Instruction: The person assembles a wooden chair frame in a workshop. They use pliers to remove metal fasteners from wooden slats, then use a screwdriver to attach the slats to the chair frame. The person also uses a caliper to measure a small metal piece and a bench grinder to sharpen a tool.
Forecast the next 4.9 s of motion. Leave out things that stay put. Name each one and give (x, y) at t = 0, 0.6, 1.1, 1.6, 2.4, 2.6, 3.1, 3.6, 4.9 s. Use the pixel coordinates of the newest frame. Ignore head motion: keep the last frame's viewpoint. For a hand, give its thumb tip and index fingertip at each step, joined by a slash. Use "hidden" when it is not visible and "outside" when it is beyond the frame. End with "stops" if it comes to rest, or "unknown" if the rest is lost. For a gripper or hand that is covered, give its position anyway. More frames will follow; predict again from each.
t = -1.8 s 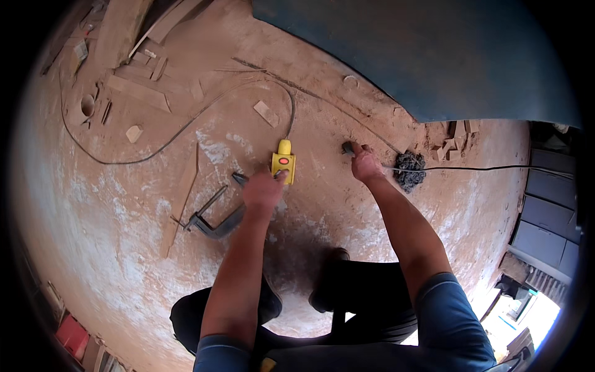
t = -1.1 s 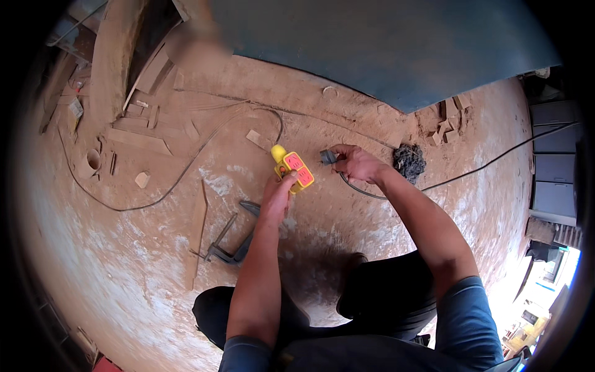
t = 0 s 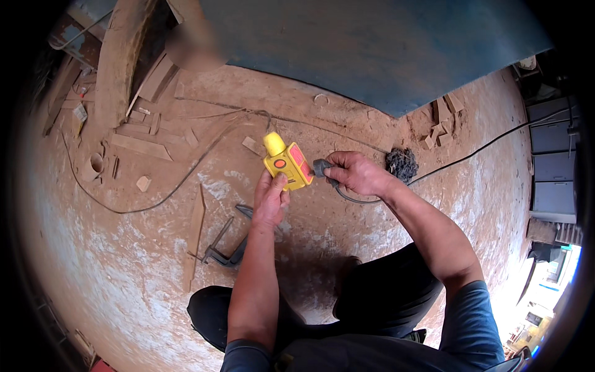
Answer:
yellow extension socket: (288, 166) (290, 173) (294, 186) stops
black power plug with cord: (321, 167) (314, 177) stops
small metal tool bit: hidden hidden (285, 199) outside hidden hidden hidden hidden hidden
left hand: (283, 174)/(282, 163) (289, 179)/(289, 171) (292, 195)/(285, 197) outside unknown
right hand: (327, 174)/(326, 172) (321, 181)/(320, 180) (324, 177)/(328, 158) outside unknown

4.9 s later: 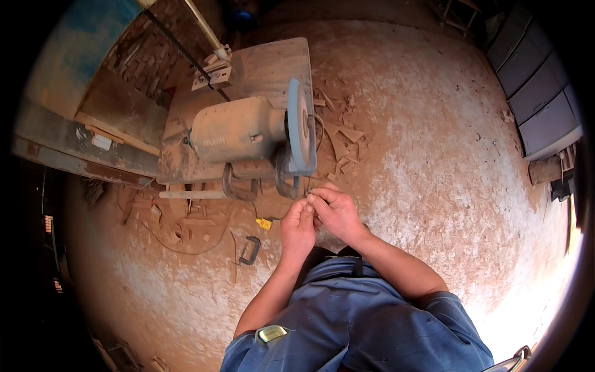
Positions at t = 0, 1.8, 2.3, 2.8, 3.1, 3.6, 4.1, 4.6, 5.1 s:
small metal tool bit: (308, 193) (302, 179) stops
left hand: (309, 203)/(317, 205) (302, 192)/(309, 192) stops
right hand: (311, 198)/(309, 198) (304, 183)/(302, 188) stops

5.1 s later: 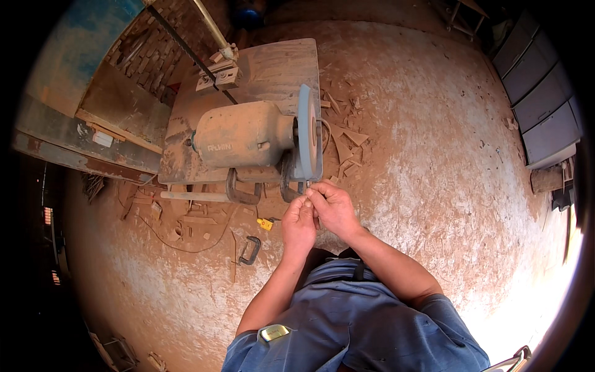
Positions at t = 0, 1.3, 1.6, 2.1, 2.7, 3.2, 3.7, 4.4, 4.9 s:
small metal tool bit: (309, 185) (311, 188) (309, 187) (309, 186) (309, 185) (308, 186) (308, 185) (308, 185) (309, 215)
left hand: (309, 199)/(316, 200) (312, 202)/(317, 201) (311, 201)/(315, 202) (310, 200)/(314, 200) (309, 201)/(314, 201) (309, 201)/(314, 202) (309, 200)/(314, 202) (309, 201)/(314, 201) (310, 222)/(309, 219)
right hand: (310, 190)/(308, 197) (313, 196)/(311, 196) (312, 195)/(310, 197) (311, 193)/(309, 196) (310, 192)/(308, 196) (310, 192)/(307, 197) (310, 191)/(307, 199) (310, 191)/(306, 199) (312, 220)/(309, 214)

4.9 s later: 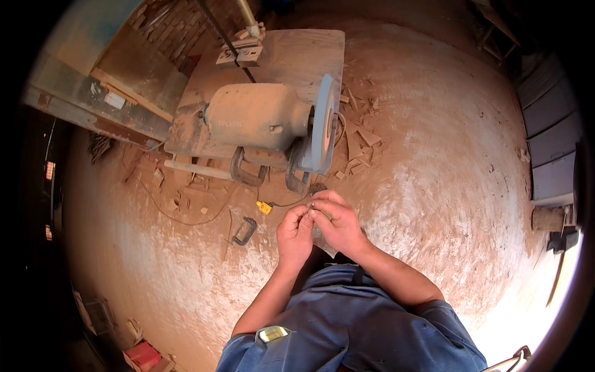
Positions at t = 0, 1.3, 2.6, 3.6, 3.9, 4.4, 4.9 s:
black power plug with cord: (272, 204) (272, 204) (272, 215) (288, 200) (286, 202) (286, 202) hidden
small metal tool bit: (311, 206) (214, 263) (260, 216) (258, 218) (252, 237) (199, 298) (160, 311)
left hand: (310, 214)/(310, 210) (215, 266)/(215, 266) (260, 215)/(264, 219) (258, 214)/(262, 218) (251, 235)/(255, 239) (199, 301)/(201, 299) (162, 313)/(163, 313)
right hand: (313, 212)/(311, 206) (244, 253)/(246, 253) (274, 217)/(276, 218) (289, 196)/(296, 193) (295, 223)/(303, 221) (257, 259)/(269, 257) (173, 243)/(179, 246)

